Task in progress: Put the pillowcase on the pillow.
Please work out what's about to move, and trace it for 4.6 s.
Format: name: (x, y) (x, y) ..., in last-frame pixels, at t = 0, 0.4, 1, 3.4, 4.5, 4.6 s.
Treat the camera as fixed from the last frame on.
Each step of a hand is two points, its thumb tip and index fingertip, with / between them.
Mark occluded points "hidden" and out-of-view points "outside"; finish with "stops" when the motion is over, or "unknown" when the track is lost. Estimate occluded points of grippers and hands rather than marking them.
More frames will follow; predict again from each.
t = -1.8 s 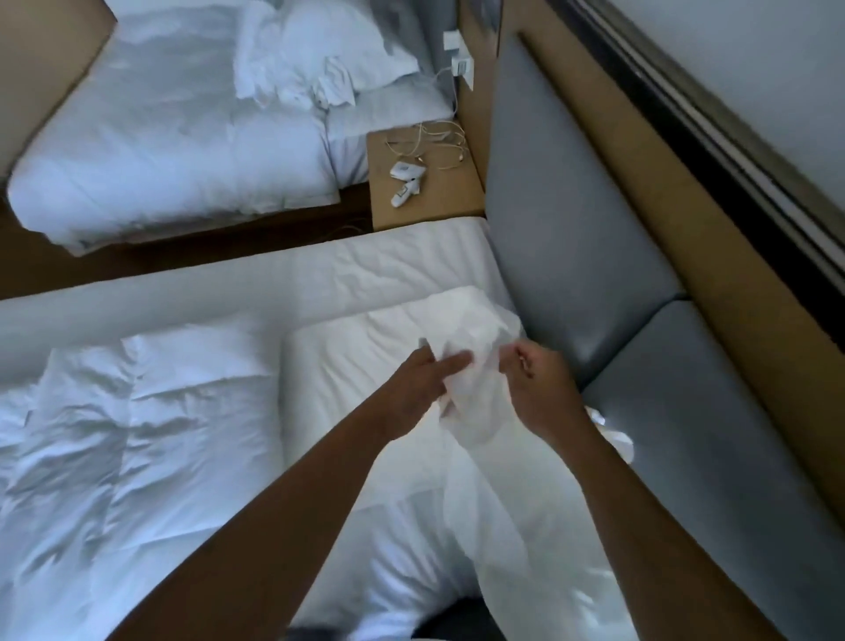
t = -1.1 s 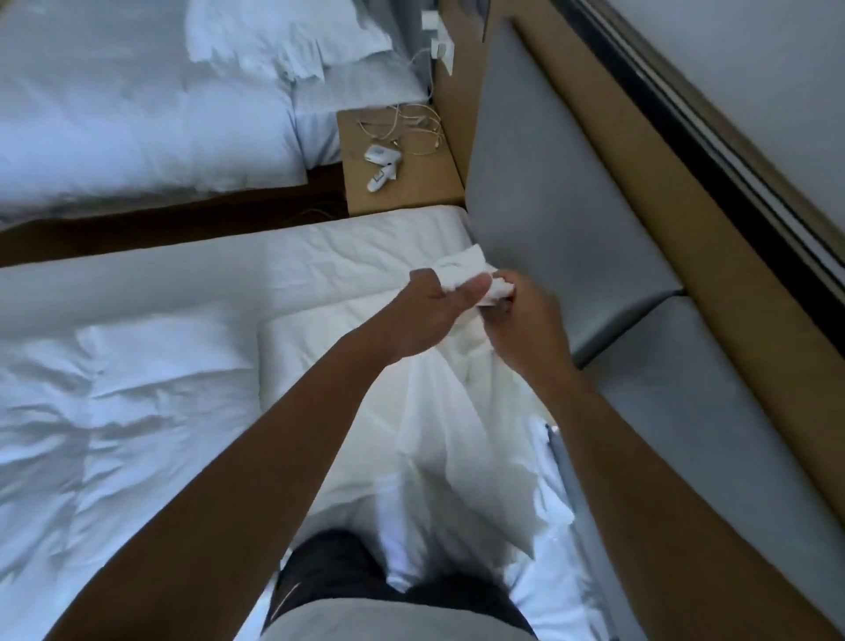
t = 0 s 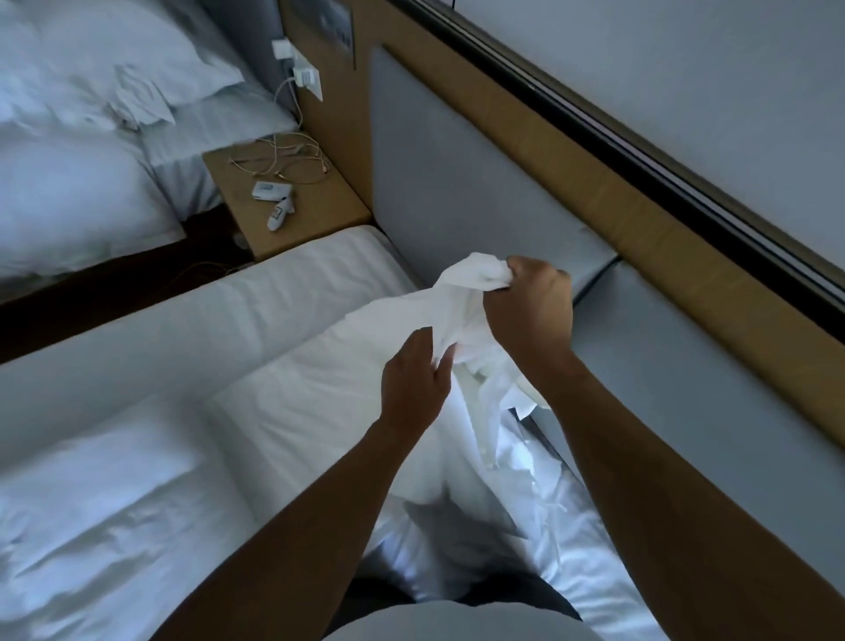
white bed sheet: (442, 416) (452, 381) (443, 371) hidden (383, 353) (390, 348)
left hand: (450, 343)/(436, 343) (372, 420)/(348, 406) (494, 213)/(509, 188) unknown
right hand: (511, 287)/(516, 300) (604, 303)/(610, 302) (473, 287)/(479, 240) unknown

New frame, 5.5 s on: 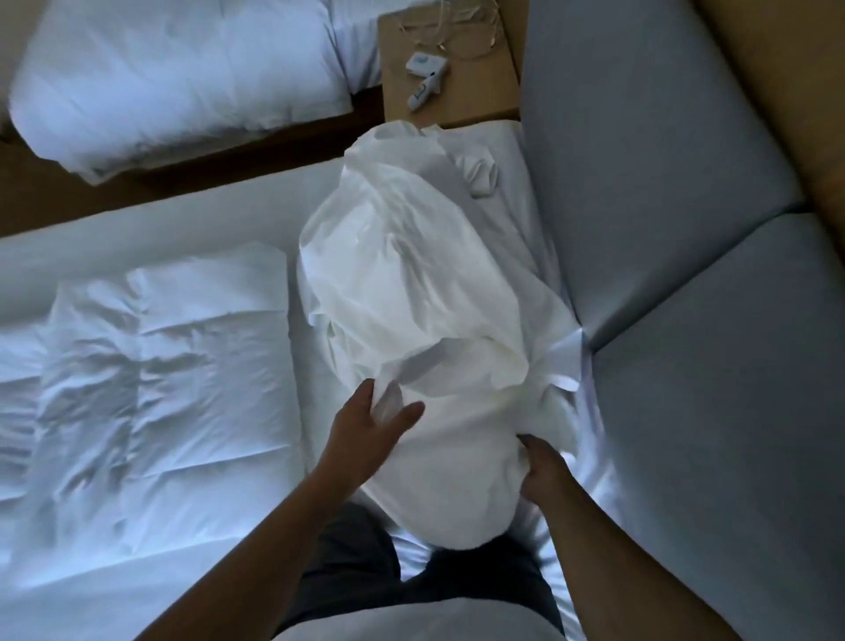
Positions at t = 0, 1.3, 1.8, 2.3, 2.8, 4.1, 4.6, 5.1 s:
white bed sheet: (429, 330) (316, 205) (355, 222) (390, 272) (412, 287) (385, 344) (389, 289) (377, 279)
left hand: (419, 400)/(397, 389) (121, 152)/(131, 160) (192, 133)/(196, 143) (190, 214)/(188, 226) (202, 216)/(201, 222) (279, 338)/(294, 330) (223, 305)/(233, 310) (290, 315)/(297, 306)
right hand: (505, 434)/(503, 435) (596, 92)/(604, 38) outside (489, 361)/(530, 366) (646, 385)/(639, 357) (449, 353)/(494, 343) (507, 276)/(536, 252) (358, 384)/(400, 323)

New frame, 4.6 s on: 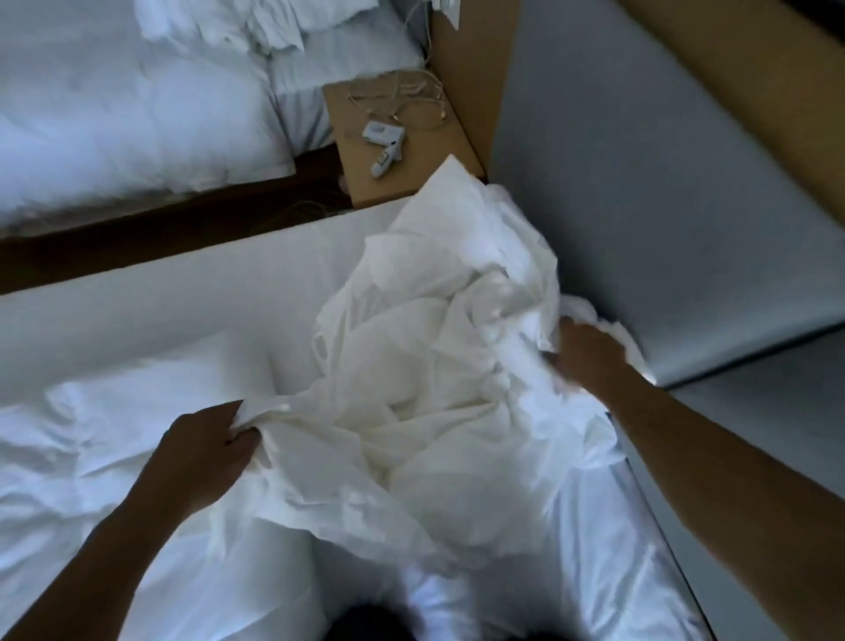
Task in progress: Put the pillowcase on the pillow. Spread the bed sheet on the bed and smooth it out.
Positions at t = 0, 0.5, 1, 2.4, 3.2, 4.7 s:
white bed sheet: (436, 383) (439, 378) (461, 373) (476, 475) (478, 471) outside
white quilted duvet: (92, 449) (92, 449) (92, 449) (92, 449) (92, 449) outside
left hand: (241, 435)/(254, 439) (361, 446)/(367, 433) (517, 484)/(496, 412) outside outside outside
right hand: (544, 352)/(564, 325) (436, 512)/(460, 423) (669, 418)/(648, 395) outside outside (378, 615)/(400, 596)

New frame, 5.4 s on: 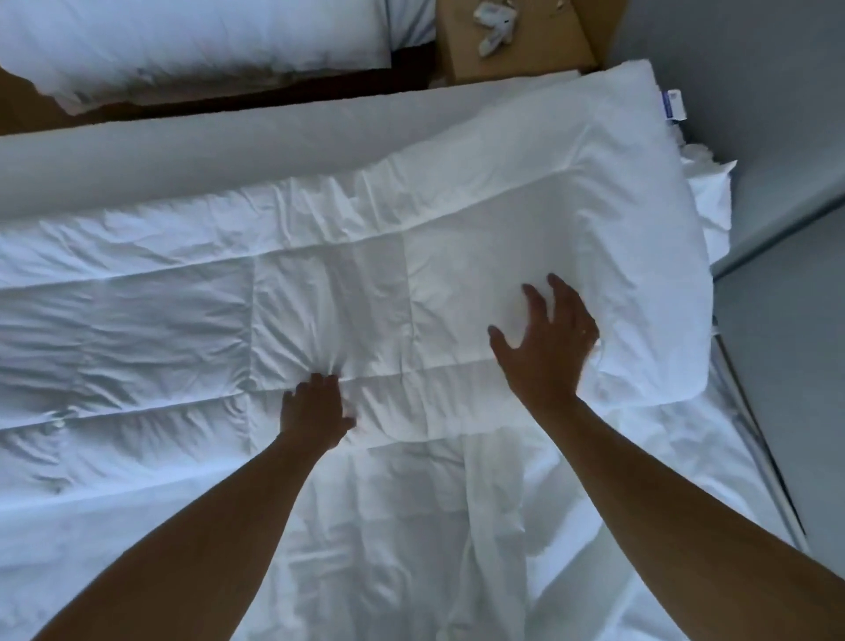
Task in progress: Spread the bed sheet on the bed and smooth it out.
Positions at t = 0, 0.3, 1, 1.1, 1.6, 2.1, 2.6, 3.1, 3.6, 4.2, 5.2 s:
white quilted duvet: (330, 304) (334, 311) (317, 311) (322, 310) (300, 323) (142, 384) (138, 465) (234, 501) (130, 536) outside outside
left hand: (349, 415)/(331, 379) (341, 422)/(348, 417) (313, 284)/(301, 198) (319, 274)/(304, 193) (303, 309)/(288, 298) (201, 558)/(213, 559) outside outside outside outside outside
right hand: (496, 327)/(532, 288) (421, 363)/(433, 292) (414, 360)/(426, 311) (415, 357)/(429, 310) (412, 358)/(428, 304) (245, 436)/(231, 402) (365, 600)/(371, 588) outside outside outside outside

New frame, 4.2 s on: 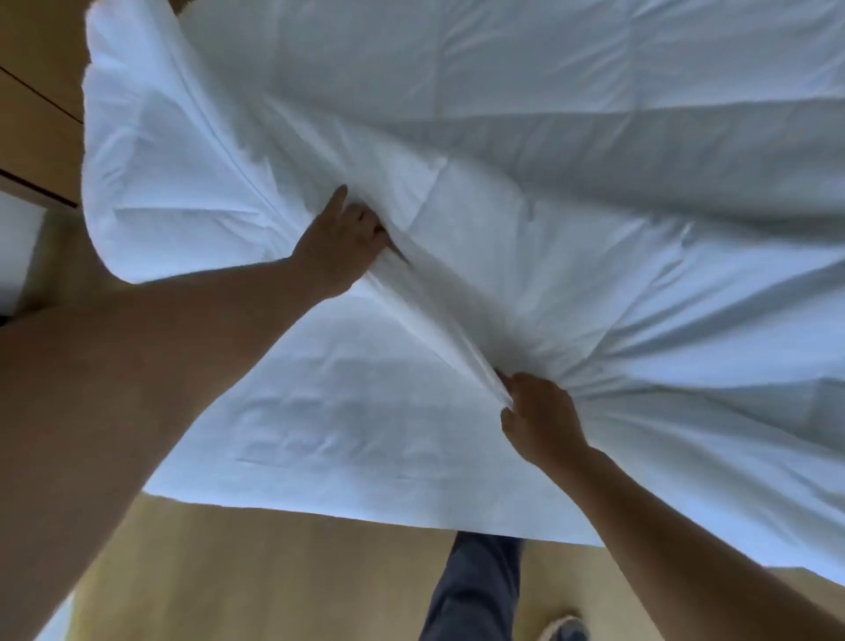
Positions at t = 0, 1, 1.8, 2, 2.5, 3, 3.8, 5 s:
white quilted duvet: (515, 238) (390, 324) (366, 258) (366, 258) (393, 214) (346, 204) (335, 17) outside
left hand: (347, 257)/(375, 230) (47, 542)/(112, 441) outside outside (111, 192)/(150, 228) (128, 77)/(169, 82) outside outside
right hand: (515, 409)/(499, 381) outside/(308, 598) outside outside (51, 230)/(93, 253) (109, 152)/(119, 162) outside outside

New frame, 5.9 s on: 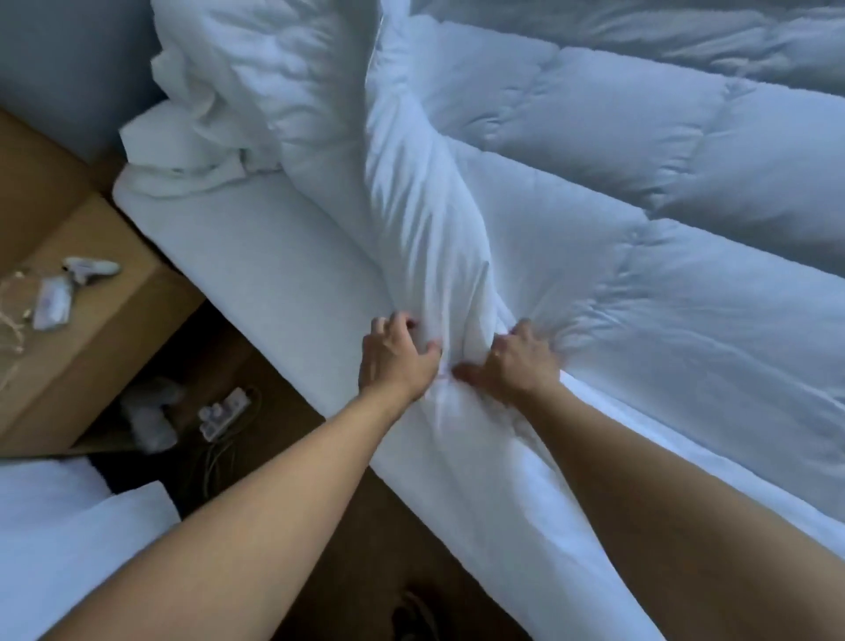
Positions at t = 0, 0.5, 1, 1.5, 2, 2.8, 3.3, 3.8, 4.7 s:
white quilted duvet: (594, 225) (432, 142) (303, 120) (281, 163) (323, 177) (506, 320) (624, 419) (698, 282) (698, 282)
left hand: (438, 338)/(413, 326) (371, 263)/(370, 267) (236, 163)/(192, 124) (146, 252)/(153, 262) (278, 266)/(273, 231) (507, 459)/(527, 401) (498, 529)/(559, 445) (554, 463)/(557, 450) unknown
right hand: (453, 369)/(490, 344) (376, 243)/(446, 261) (196, 251)/(216, 239) (230, 289)/(255, 245) (331, 304)/(378, 269) (466, 543)/(522, 530) outside/(531, 631) (684, 606)/(698, 610) unknown

